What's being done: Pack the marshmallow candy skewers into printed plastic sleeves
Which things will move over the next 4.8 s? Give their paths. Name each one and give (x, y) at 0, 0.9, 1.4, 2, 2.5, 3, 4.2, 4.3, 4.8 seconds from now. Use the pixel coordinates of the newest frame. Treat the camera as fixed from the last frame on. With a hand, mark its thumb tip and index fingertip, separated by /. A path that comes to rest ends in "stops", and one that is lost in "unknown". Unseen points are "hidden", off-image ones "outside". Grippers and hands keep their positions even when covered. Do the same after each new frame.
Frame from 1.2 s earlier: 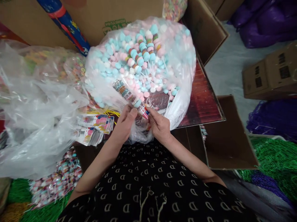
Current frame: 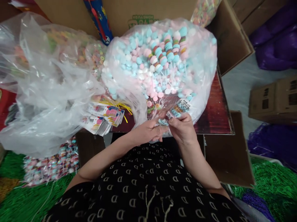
marshmallow skewer in printed sleeve: (175, 112) (105, 95) (106, 95) (106, 94) (106, 94) (106, 96) (109, 94) (111, 92) (120, 91)
left hand: (172, 126)/(165, 133) (110, 101)/(112, 111) (110, 103)/(113, 111) (110, 102)/(113, 111) (111, 102)/(113, 112) (110, 103)/(113, 112) (114, 101)/(117, 110) (116, 100)/(121, 105) (124, 98)/(127, 107)
right hand: (169, 119)/(163, 117) (130, 113)/(132, 112) (134, 109)/(133, 110) (137, 106)/(137, 106) (167, 120)/(167, 121) (130, 115)/(128, 116) (136, 108)/(133, 109) (135, 109)/(133, 110) (134, 110)/(131, 111)

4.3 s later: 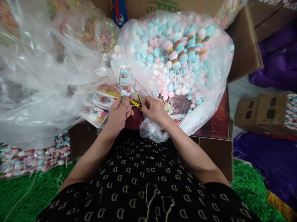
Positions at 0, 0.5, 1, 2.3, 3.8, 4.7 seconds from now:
marshmallow skewer in printed sleeve: (125, 83) (133, 83) (123, 81) (133, 82) (115, 80) hidden
left hand: (129, 93)/(132, 100) (137, 92)/(137, 102) (127, 88)/(131, 99) (135, 91)/(140, 102) (121, 91)/(123, 103) unknown
right hand: (144, 105)/(141, 106) (142, 106)/(139, 107) (145, 104)/(143, 104) (141, 105)/(136, 101) (140, 99)/(134, 98) (143, 104)/(141, 106)

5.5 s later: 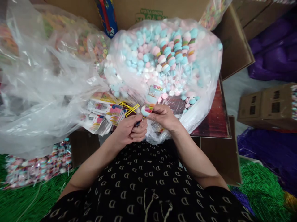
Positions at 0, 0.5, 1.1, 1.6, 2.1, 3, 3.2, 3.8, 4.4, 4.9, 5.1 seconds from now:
marshmallow skewer in printed sleeve: (152, 101) (144, 90) (144, 89) (149, 97) (146, 103) (243, 136) (231, 148) hidden hidden hidden hidden
gold twist tie: (143, 117) (142, 107) (143, 107) (150, 101) (150, 106) (231, 148) (224, 156) hidden hidden hidden hidden
printed plastic sleeve: hidden hidden hidden hidden hidden hidden hidden (109, 107) (143, 116) (150, 114) (150, 117)
left hand: (145, 113)/(139, 126) (143, 103)/(141, 113) (143, 105)/(145, 97) (143, 110)/(150, 109) (144, 108)/(144, 118) (118, 108)/(120, 104) (114, 107)/(113, 103) (109, 102)/(112, 104) (144, 120)/(147, 100) (142, 110)/(137, 119) (145, 113)/(143, 118)
right hand: (145, 116)/(143, 116) (145, 106)/(145, 112) (146, 108)/(143, 113) (157, 99)/(155, 105) (154, 107)/(152, 111) (233, 145)/(237, 152) (225, 152)/(227, 158) (193, 122)/(192, 120) (150, 118)/(148, 119) (159, 110)/(161, 122) (155, 112)/(156, 116)

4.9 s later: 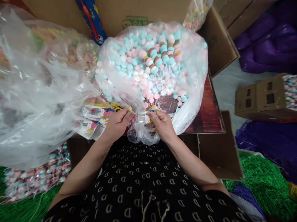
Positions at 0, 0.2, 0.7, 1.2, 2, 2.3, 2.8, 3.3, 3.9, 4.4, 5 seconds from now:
printed plastic sleeve: (141, 116) (141, 118) (139, 111) (129, 104) (127, 105) (130, 108) (132, 110) (133, 110) (132, 113) (134, 113) (138, 113)
pink and blue marshmallow skewer: hidden hidden hidden (161, 70) (155, 104) (159, 107) (162, 109) (161, 112) (159, 115) (157, 117) (155, 116)
left hand: (133, 113)/(129, 122) (136, 115)/(135, 121) (135, 112)/(132, 116) (120, 97)/(120, 109) (119, 96)/(119, 113) (125, 99)/(121, 115) (129, 102)/(123, 115) (130, 104)/(125, 115) (131, 109)/(126, 120) unknown
right hand: (148, 112)/(153, 122) (145, 114)/(148, 117) (144, 104)/(151, 117) (159, 80)/(159, 81) (169, 113)/(165, 114) (174, 115)/(170, 115) (177, 118)/(174, 117) (177, 118)/(173, 118) (176, 119)/(173, 120) (172, 120)/(170, 122) (171, 117)/(173, 120)

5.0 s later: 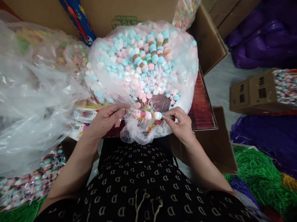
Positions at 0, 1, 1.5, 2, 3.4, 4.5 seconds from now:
printed plastic sleeve: (129, 113) (131, 116) (131, 115) (119, 101) (123, 110) (125, 110)
pink and blue marshmallow skewer: (148, 115) (143, 117) (142, 116) (134, 109) (127, 112) (128, 112)
left hand: (124, 111)/(128, 107) (128, 113)/(131, 111) (126, 114)/(130, 106) (120, 99)/(126, 98) (125, 100)/(124, 101) (124, 99)/(126, 102)
right hand: (163, 116)/(165, 118) (160, 118)/(158, 121) (157, 119)/(156, 120) (151, 120)/(148, 120) (143, 122)/(140, 121) (142, 119)/(143, 123)

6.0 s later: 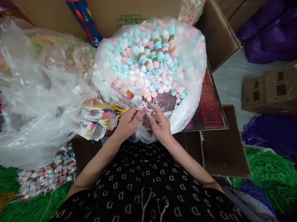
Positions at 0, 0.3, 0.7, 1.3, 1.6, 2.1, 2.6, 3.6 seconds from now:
printed plastic sleeve: (129, 96) (131, 93) (128, 94) (129, 93) (152, 103) (151, 100) (128, 97) (78, 89)
pink and blue marshmallow skewer: (129, 95) (131, 94) (129, 96) (129, 96) (151, 105) (150, 102) (128, 99) (79, 91)
left hand: (144, 111)/(140, 119) (142, 110)/(140, 115) (142, 98)/(143, 92) (145, 107)/(142, 116) (158, 121)/(148, 129) (148, 115)/(145, 120) unknown
right hand: (147, 115)/(144, 109) (147, 118)/(141, 109) (146, 120)/(140, 113) (155, 112)/(151, 111) (151, 110)/(142, 103) (142, 106)/(142, 96) (144, 99)/(143, 96) (126, 110)/(127, 113)

